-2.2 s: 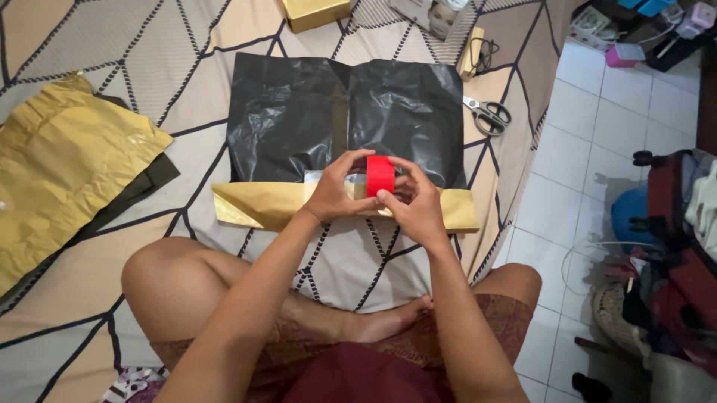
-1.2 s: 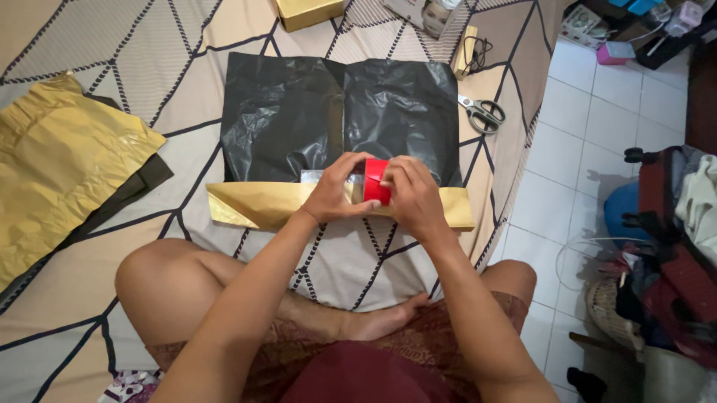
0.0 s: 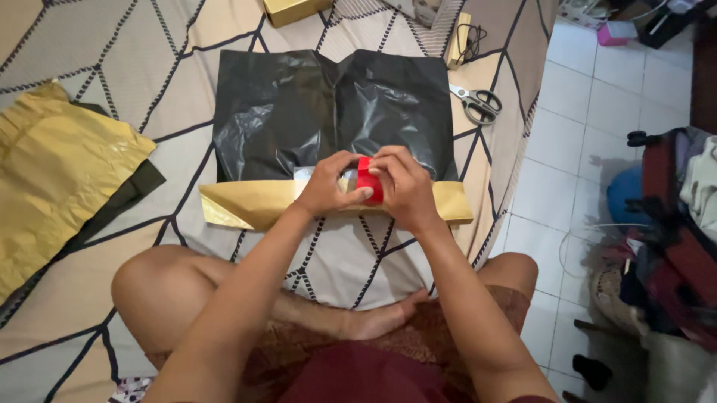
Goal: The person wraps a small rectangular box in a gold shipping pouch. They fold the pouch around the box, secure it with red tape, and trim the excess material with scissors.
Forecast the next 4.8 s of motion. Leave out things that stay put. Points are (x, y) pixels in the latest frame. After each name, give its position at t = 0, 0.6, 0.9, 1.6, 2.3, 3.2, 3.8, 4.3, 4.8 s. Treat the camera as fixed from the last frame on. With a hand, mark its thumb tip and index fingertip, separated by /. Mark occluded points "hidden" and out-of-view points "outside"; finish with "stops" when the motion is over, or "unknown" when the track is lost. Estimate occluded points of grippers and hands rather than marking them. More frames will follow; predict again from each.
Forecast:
red tape roll: (370, 181) (378, 175) (384, 172) (377, 168) (375, 173) (374, 171) (374, 170) (395, 150) (458, 133)
black-handled scissors: (473, 102) (473, 102) (473, 102) (487, 135) (433, 158) (425, 153) (470, 145) (472, 154) (472, 154)
small piece of red tape: hidden hidden hidden hidden hidden (374, 138) (367, 132) (355, 126) (344, 124)
left hand: (371, 191)/(365, 159) (376, 182)/(372, 157) (382, 180)/(379, 148) (378, 178)/(370, 140) (379, 181)/(371, 141) (381, 184)/(364, 133) (379, 182)/(358, 130) (373, 176)/(345, 123) (352, 160)/(336, 120)
right hand: (375, 168)/(376, 165) (382, 148)/(383, 143) (412, 141)/(416, 116) (482, 164)/(497, 140) (438, 191)/(425, 152) (433, 188)/(425, 149) (461, 148)/(476, 132) (393, 172)/(415, 140) (455, 146)/(464, 126)

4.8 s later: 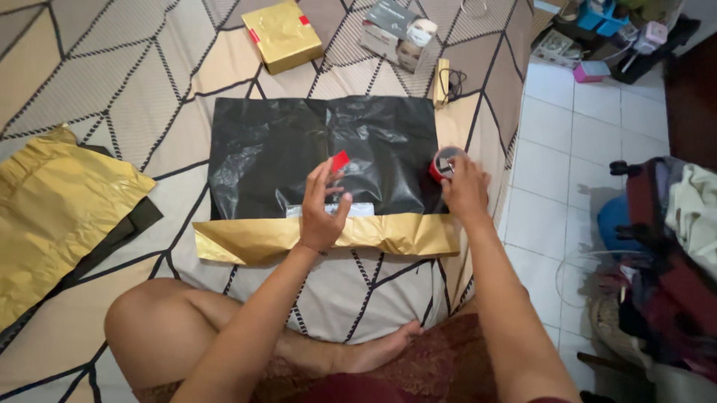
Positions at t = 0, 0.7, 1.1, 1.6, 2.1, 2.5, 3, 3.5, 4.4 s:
small piece of red tape: (338, 161) (362, 168) (359, 165) (360, 168) (317, 215) (316, 215) (321, 214) (315, 217) (315, 217)
left hand: (347, 194)/(331, 158) (349, 198)/(333, 164) (329, 179)/(322, 163) (329, 221)/(316, 201) (315, 204)/(313, 197) (316, 205)/(314, 199) (319, 204)/(317, 199) (319, 203)/(317, 198) (202, 235)/(188, 208)
right hand: (445, 177)/(452, 159) (376, 155)/(379, 156) (352, 231)/(380, 167) (357, 208)/(383, 169) (338, 213)/(344, 213) (336, 215)/(344, 216) (333, 214)/(347, 212) (337, 210)/(375, 188) (464, 239)/(470, 220)

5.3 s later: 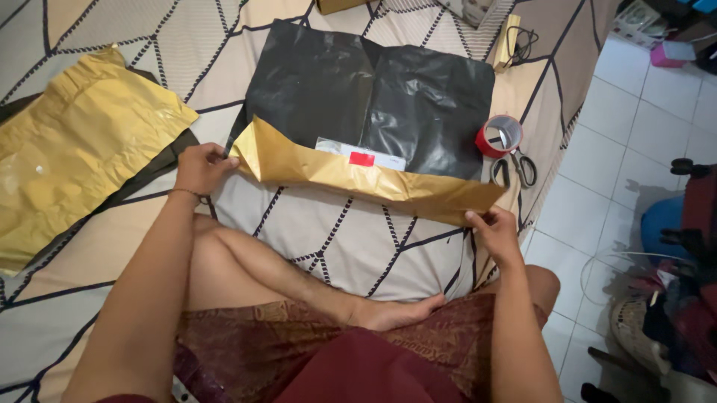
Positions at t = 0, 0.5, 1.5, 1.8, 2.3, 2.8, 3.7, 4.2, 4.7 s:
gold shipping pouch with black lining: (369, 129) (367, 123) (362, 130) (363, 131) (365, 129) (359, 140) (357, 144) (358, 142) (352, 144)
left hand: (237, 163)/(223, 156) (244, 178)/(224, 167) (231, 164)/(224, 171) (233, 163)/(216, 173) (226, 153)/(223, 163) (218, 132)/(207, 125) (349, 133)/(314, 156) (324, 202)/(331, 151) (260, 163)/(254, 146)
right hand: (467, 214)/(468, 211) (471, 227)/(471, 222) (490, 208)/(487, 221) (492, 198)/(506, 195) (367, 200)/(366, 165) (373, 146)/(374, 151) (365, 204)/(353, 154) (373, 204)/(363, 149) (389, 207)/(378, 150)

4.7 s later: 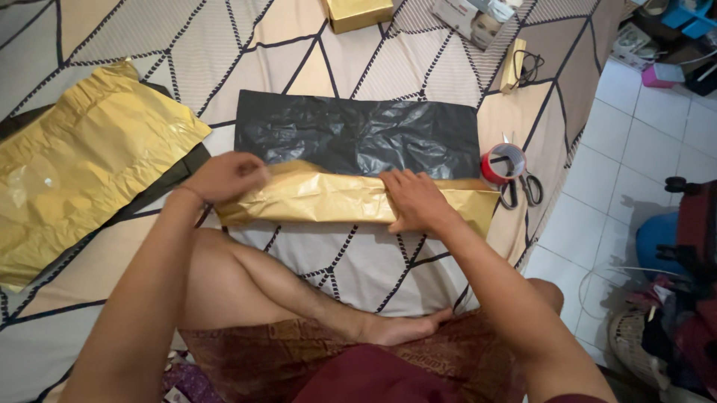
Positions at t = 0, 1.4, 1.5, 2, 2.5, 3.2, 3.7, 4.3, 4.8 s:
gold shipping pouch with black lining: (356, 168) (358, 160) (353, 161) (350, 159) (347, 174) (352, 174) (351, 180) stops
left hand: (264, 185)/(259, 167) (329, 135)/(317, 139) (335, 143)/(316, 152) (372, 189)/(368, 141) (357, 214)/(368, 173) (366, 211)/(369, 168) (360, 208)/(357, 151) (350, 209)/(349, 163) (225, 117)/(215, 136)
right hand: (392, 230)/(382, 175) (388, 179)/(374, 153) (381, 176)/(368, 158) (377, 145)/(369, 111) (379, 138)/(386, 136) (365, 159)/(369, 155) (364, 183)/(366, 177) (362, 210)/(359, 164) (365, 214)/(360, 168)

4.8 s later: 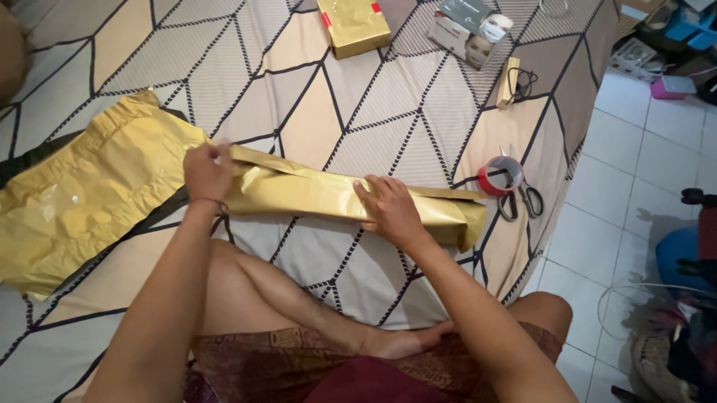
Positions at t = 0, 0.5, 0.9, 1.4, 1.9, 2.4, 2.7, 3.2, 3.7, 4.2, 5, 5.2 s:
gold shipping pouch with black lining: (353, 196) (351, 197) (348, 198) (350, 198) (345, 198) (349, 196) (350, 194) (349, 203) (346, 205) (348, 210) (366, 204) (362, 205)
left hand: (230, 139)/(222, 157) (240, 150)/(232, 143) (235, 131)/(230, 117) (342, 222)/(359, 184) (343, 218)/(356, 181) (341, 216)/(353, 181) (344, 217)/(354, 180) (332, 219)/(353, 185) (331, 225)/(351, 190) (338, 233)/(352, 196) (356, 227)/(357, 196) (355, 198)/(355, 191)
right hand: (363, 227)/(356, 183) (365, 228)/(358, 185) (365, 227)/(356, 185) (395, 230)/(391, 195) (455, 236)/(456, 232) (461, 235)/(467, 234) (492, 233)/(489, 235) (467, 215)/(470, 186) (495, 209)/(490, 203) (474, 201)/(475, 213) (371, 226)/(368, 186) (372, 227)/(365, 191)

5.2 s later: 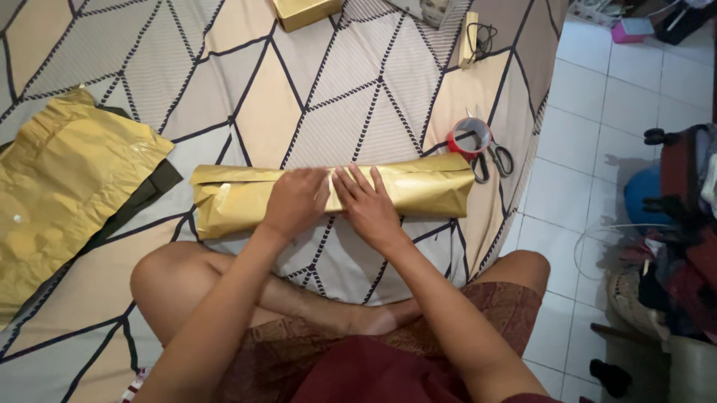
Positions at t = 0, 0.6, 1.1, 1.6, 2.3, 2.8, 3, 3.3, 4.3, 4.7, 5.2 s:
red tape roll: (468, 138) (468, 138) (480, 122) (370, 161) (353, 167) (356, 176) (358, 176) (359, 166) stops
left hand: (325, 186)/(324, 178) (340, 163)/(348, 152) (341, 166)/(350, 156) (339, 183)/(348, 160) (334, 168)/(341, 157) (351, 188)/(345, 151) (349, 186)/(348, 158) (344, 174)/(344, 167) (345, 178)/(337, 159) (341, 171)/(340, 162) (339, 169)/(333, 172)
right hand: (347, 213)/(336, 176) (450, 149)/(451, 149) (492, 126)/(501, 123) (383, 155)/(384, 145) (364, 176)/(377, 159) (343, 202)/(366, 159) (349, 198)/(373, 160) (350, 186)/(372, 142) (368, 159)/(379, 152) (367, 158)/(379, 154) (359, 166)/(375, 157)

